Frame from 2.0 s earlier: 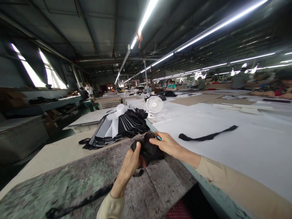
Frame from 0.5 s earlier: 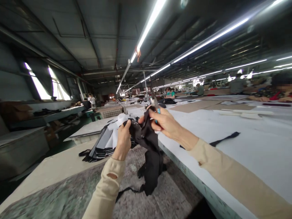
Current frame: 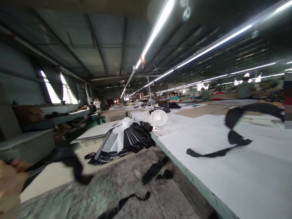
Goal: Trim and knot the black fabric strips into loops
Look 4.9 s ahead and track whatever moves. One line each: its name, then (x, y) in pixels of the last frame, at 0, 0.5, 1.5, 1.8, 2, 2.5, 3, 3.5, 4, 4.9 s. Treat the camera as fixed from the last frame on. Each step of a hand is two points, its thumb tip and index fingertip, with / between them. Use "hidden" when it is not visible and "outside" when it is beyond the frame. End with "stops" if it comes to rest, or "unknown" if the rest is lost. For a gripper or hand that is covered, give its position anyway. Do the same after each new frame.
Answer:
blue-handled thread snips: (190, 102) (210, 94) (155, 170) (165, 165) (163, 172) (164, 171) hidden hidden hidden (164, 191)
black fabric strip: (182, 124) (206, 111) (149, 181) (139, 170) (145, 170) (148, 173) (138, 171) (143, 171) stops

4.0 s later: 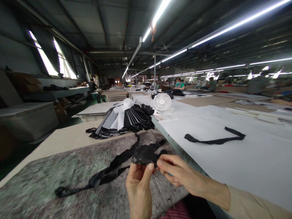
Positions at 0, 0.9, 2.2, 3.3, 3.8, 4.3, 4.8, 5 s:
blue-handled thread snips: hidden (166, 174) (167, 174) hidden hidden hidden (171, 166) (171, 152)
black fabric strip: (146, 155) (145, 154) (138, 156) (143, 159) (141, 159) (143, 160) (154, 161) (158, 167)
left hand: (151, 163)/(147, 156) (150, 162)/(146, 158) (143, 163)/(137, 152) (150, 169)/(141, 158) (146, 168)/(137, 156) (146, 167)/(141, 159) (150, 163)/(155, 168) (154, 163)/(148, 161)
right hand: (156, 159)/(162, 172) (158, 160)/(157, 174) (156, 159)/(155, 171) (157, 168)/(162, 175) (156, 169)/(157, 175) (155, 170)/(157, 177) (163, 161)/(159, 164) (163, 154)/(163, 156)

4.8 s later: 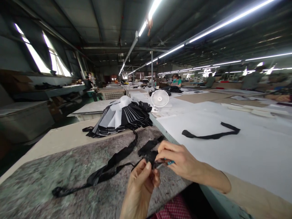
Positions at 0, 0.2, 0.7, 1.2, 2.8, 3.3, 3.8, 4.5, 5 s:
blue-handled thread snips: (169, 162) (169, 149) (169, 149) (168, 133) hidden (209, 124) (186, 129) (189, 122) (178, 137)
black fabric strip: (152, 158) (156, 164) (163, 167) (163, 156) hidden (226, 139) (244, 142) (189, 147) (215, 149)
narrow black fabric strip: (214, 136) (214, 136) (214, 136) (214, 136) (214, 136) (214, 136) (236, 128) (186, 153) (189, 170)
thin black fabric offcut: hidden hidden hidden hidden (60, 163) hidden hidden (89, 162) (89, 162)
left hand: (148, 160)/(153, 165) (152, 160)/(146, 158) (157, 150)/(159, 155) (149, 143)/(152, 145) (108, 156)/(104, 159) (129, 153)/(132, 150) (146, 158)/(145, 161) (150, 127)/(156, 133) (168, 143)/(172, 143)
right hand: (161, 158)/(156, 161) (161, 151)/(161, 153) (160, 147)/(165, 153) (163, 130)/(166, 134) unknown

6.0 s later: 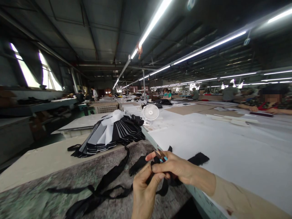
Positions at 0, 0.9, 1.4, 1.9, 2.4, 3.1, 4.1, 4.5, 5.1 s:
blue-handled thread snips: (162, 156) (161, 162) (162, 167) (165, 175) (158, 159) (160, 150) (173, 157) (170, 156) (173, 157)
black fabric strip: (196, 161) (196, 165) (198, 167) (201, 168) (183, 183) (165, 181) (198, 184) (191, 182) (196, 185)
narrow black fabric strip: (163, 187) (161, 198) (158, 193) (168, 187) (155, 183) (160, 179) (171, 194) (168, 197) (167, 195)
left hand: (163, 172)/(166, 172) (153, 171)/(155, 179) (148, 173)/(151, 186) (153, 164)/(155, 172) (147, 165)/(148, 168) (152, 172)/(163, 168) (171, 161)/(160, 162) (171, 168)/(162, 164) (163, 162)/(156, 165)
right hand: (151, 169)/(148, 160) (149, 165)/(148, 165) (149, 166)/(147, 170) (155, 173)/(156, 182) (151, 167)/(152, 168) (153, 157)/(156, 163) (163, 168)/(156, 161) (163, 166)/(161, 160) (164, 161)/(162, 161)

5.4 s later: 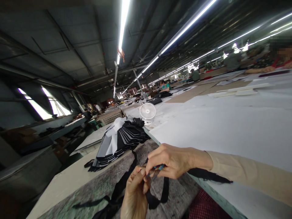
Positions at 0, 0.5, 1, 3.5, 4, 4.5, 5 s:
blue-handled thread snips: (159, 168) (156, 160) (154, 155) hidden hidden (166, 130) (151, 139)
black fabric strip: (205, 175) (205, 174) (142, 163) (206, 158) stops
narrow black fabric strip: (164, 195) (163, 194) (163, 187) (188, 151) stops
wide black fabric strip: (120, 184) (120, 184) (120, 184) (120, 184) (120, 184) (114, 188) (126, 172)
left hand: (146, 168)/(143, 175) (151, 168)/(143, 174) (141, 162)/(131, 158) (148, 178)/(145, 167) (149, 171)/(148, 169) (130, 157)/(128, 157) (151, 165)/(153, 159)
right hand: (150, 175)/(147, 173) (151, 167)/(148, 166) (145, 158)/(145, 162) unknown

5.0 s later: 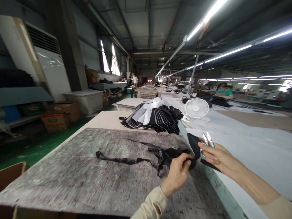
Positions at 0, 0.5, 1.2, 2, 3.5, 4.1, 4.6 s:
blue-handled thread snips: (209, 141) (256, 127) (204, 151) (223, 146) (189, 156) (207, 173) (203, 164)
wide black fabric strip: (182, 153) (194, 150) (203, 168) (205, 171) (180, 146) (181, 145) (177, 148)
left hand: (191, 162)/(195, 159) (146, 157)/(151, 147) (192, 157)/(186, 147) (202, 153)/(195, 152) (182, 151)/(176, 147) (186, 153)/(177, 145) (188, 157)/(181, 153)
right hand: (197, 143)/(195, 141) (233, 127)/(240, 131) (193, 154)/(192, 151) (207, 144)/(199, 139) (189, 154)/(184, 155) (193, 157)/(192, 163) (196, 158)/(190, 152)

